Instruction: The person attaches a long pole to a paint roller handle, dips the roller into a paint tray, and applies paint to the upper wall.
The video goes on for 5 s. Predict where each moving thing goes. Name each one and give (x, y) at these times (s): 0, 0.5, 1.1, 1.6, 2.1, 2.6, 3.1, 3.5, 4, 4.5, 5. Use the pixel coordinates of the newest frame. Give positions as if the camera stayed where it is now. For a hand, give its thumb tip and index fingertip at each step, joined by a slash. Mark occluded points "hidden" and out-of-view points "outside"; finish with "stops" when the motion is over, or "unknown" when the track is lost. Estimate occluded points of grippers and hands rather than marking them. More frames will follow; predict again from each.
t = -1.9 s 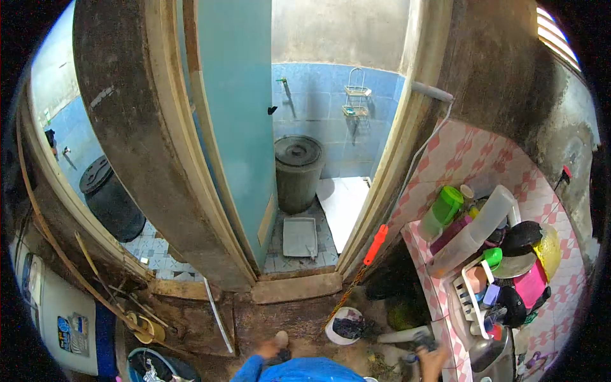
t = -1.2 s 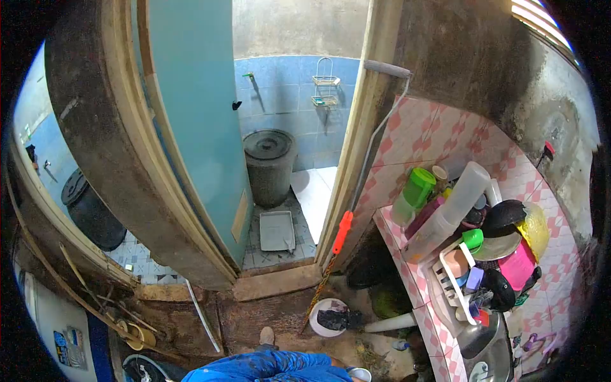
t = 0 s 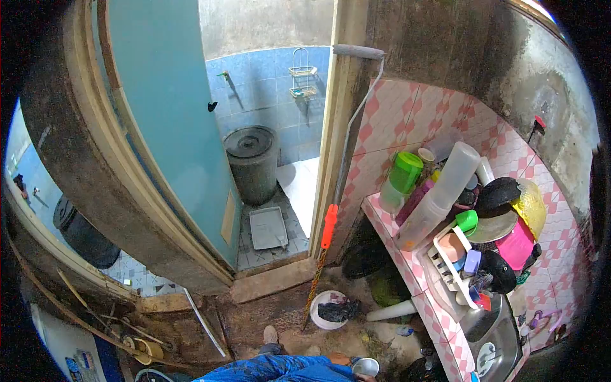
paint roller with orange handle on long striped pole: (325, 249) (325, 249) (328, 249) (317, 282) (294, 331) (282, 312) (273, 287) (271, 280) (269, 272) (268, 270) (261, 266)
light blue door: (174, 134) (174, 134) (174, 134) (166, 132) (157, 132) (162, 134) (166, 138) (164, 141) (160, 164) stops
left hand: (338, 358)/(340, 354) (319, 345)/(322, 345) (208, 246)/(206, 234) (193, 184)/(191, 176) (190, 185)/(187, 178) (191, 186)/(188, 180) (192, 186)/(190, 180) (202, 194)/(200, 183) (216, 291)/(215, 281) (211, 289)/(208, 278) (215, 308)/(214, 298)
right hand: (357, 371)/(358, 363) (331, 331)/(332, 318) (316, 242)/(322, 245) (302, 281)/(311, 282) (287, 333)/(294, 332) (292, 376)/(301, 377) (290, 358)/(293, 359) (288, 341)/(292, 344) (286, 335)/(289, 337) (293, 349)/(300, 344) (284, 343)/(290, 338)

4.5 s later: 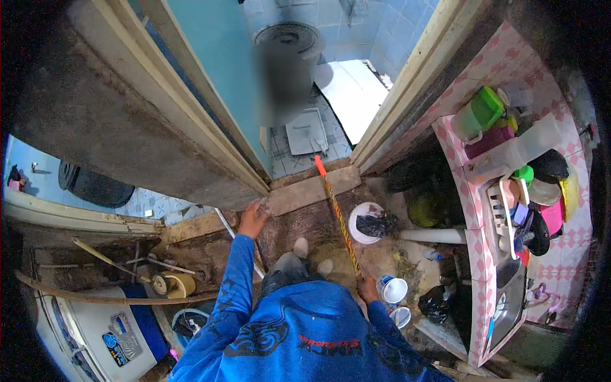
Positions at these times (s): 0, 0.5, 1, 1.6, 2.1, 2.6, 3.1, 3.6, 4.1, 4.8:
paint roller with orange handle on long striped pole: (327, 183) (322, 179) (324, 190) (326, 198) (320, 186) (321, 183) (319, 177) (322, 193) (321, 196) (316, 184)
left hand: (268, 214)/(262, 200) (267, 233)/(264, 220) (264, 244)/(258, 233) (259, 258)/(255, 254) (334, 246)/(335, 244) (342, 242)/(339, 241) (340, 234)/(335, 231) (346, 260)/(341, 258) (343, 271)/(341, 269) (337, 242)/(337, 250)
right hand: (356, 275)/(360, 269) (351, 271)/(355, 264) (356, 285)/(359, 276) (358, 296)/(362, 286) (349, 287)/(351, 275) (347, 280)/(351, 267) (346, 272)/(350, 258) (349, 296)/(355, 286) (346, 305)/(352, 290) (339, 297)/(349, 280)

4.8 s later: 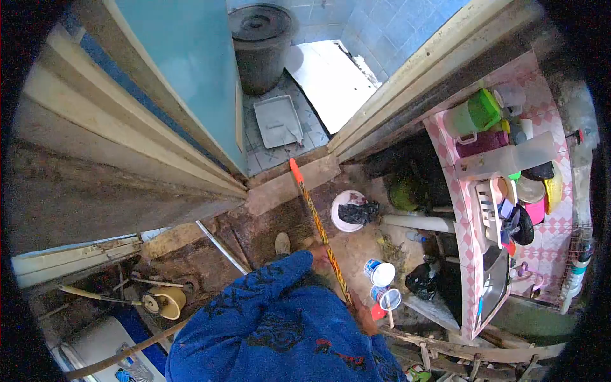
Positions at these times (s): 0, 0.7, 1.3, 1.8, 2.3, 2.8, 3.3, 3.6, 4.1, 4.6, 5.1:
paint roller with orange handle on long striped pole: (305, 190) (312, 197) (329, 167) (347, 49) outside hidden hidden hidden hidden hidden hidden
left hand: (331, 246)/(332, 253) (335, 292)/(346, 293) (369, 264)/(360, 264) (385, 168)/(368, 162) outside outside outside/(398, 2) outside outside outside unknown
right hand: (346, 306)/(353, 288) (367, 333)/(370, 326) (374, 307)/(379, 306) (364, 222)/(362, 216) (340, 77)/(344, 82) outside unknown

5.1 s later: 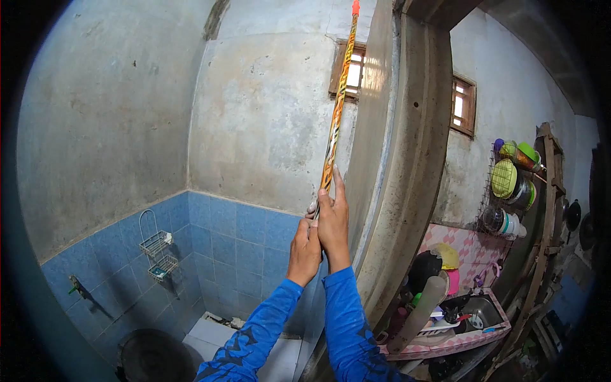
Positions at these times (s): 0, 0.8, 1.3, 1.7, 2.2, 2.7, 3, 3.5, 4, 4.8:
paint roller with orange handle on long striped pole: (343, 86) (344, 55) (347, 29) (354, 11) (355, 4) (354, 42) (346, 77) (344, 109) (349, 110) (355, 63)
left hand: (313, 223)/(315, 220) (316, 181)/(319, 188) (332, 145)/(332, 155) (346, 106)/(346, 117) (353, 90)/(352, 102) (340, 168)/(340, 178) (323, 226)/(322, 232) (308, 292)/(309, 292) (311, 295)/(312, 295) (340, 193)/(340, 198)
right hand: (323, 190)/(336, 170) (332, 141)/(341, 127) (339, 99)/(347, 87) (351, 66)/(357, 56) (352, 55)/(361, 44) (350, 122)/(355, 109) (334, 176)/(343, 161) (320, 245)/(332, 227) (324, 248)/(336, 229) (350, 149)/(360, 132)

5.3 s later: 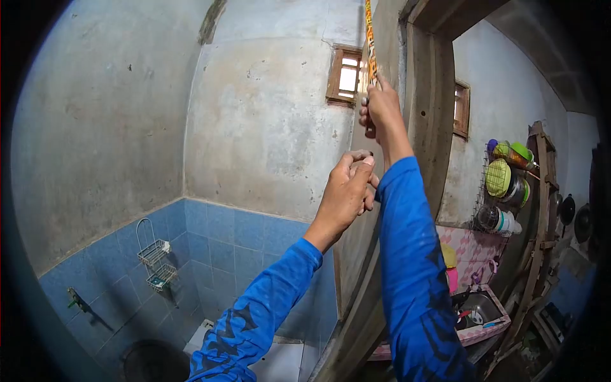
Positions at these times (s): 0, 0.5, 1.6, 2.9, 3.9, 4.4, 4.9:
paint roller with orange handle on long striped pole: (369, 31) (369, 22) (362, 50) (356, 124) (352, 121) (356, 81) (363, 43)
left hand: (372, 158)/(371, 159) (348, 167)/(344, 148) (290, 215)/(289, 203) (341, 252)/(337, 239) (324, 240)/(319, 225) (265, 271)/(267, 265) (278, 255)/(281, 246)
right hand: (371, 92)/(378, 76) (372, 79)/(379, 64) (360, 118)/(367, 103) (334, 273)/(347, 255) (330, 251)/(343, 232) (349, 176)/(360, 156) (363, 109)/(371, 94)

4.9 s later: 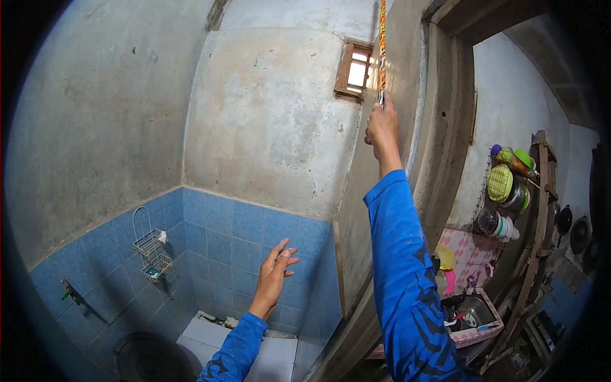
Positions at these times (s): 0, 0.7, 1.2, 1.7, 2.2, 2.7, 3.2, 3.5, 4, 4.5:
paint roller with orange handle on long striped pole: (383, 38) (381, 42) (377, 84) (376, 100) (386, 39) (379, 56) (373, 102) (374, 104) (375, 58) (378, 33)
left hand: (286, 251)/(288, 241) (292, 231)/(294, 222) (353, 187)/(353, 200) (353, 219)/(360, 229) (368, 127)/(368, 127) (356, 152)/(348, 143) (352, 219)/(347, 209) (344, 227)/(341, 217) (316, 226)/(312, 213) (308, 231)/(303, 216)
right hand: (379, 104)/(387, 90) (373, 111)/(382, 100) (360, 191)/(371, 171) (358, 219)/(368, 198) (375, 106)/(382, 93) (367, 133)/(378, 113) (351, 243)/(363, 223) (353, 243)/(366, 220) (364, 144)/(373, 126) (370, 104)/(377, 91)

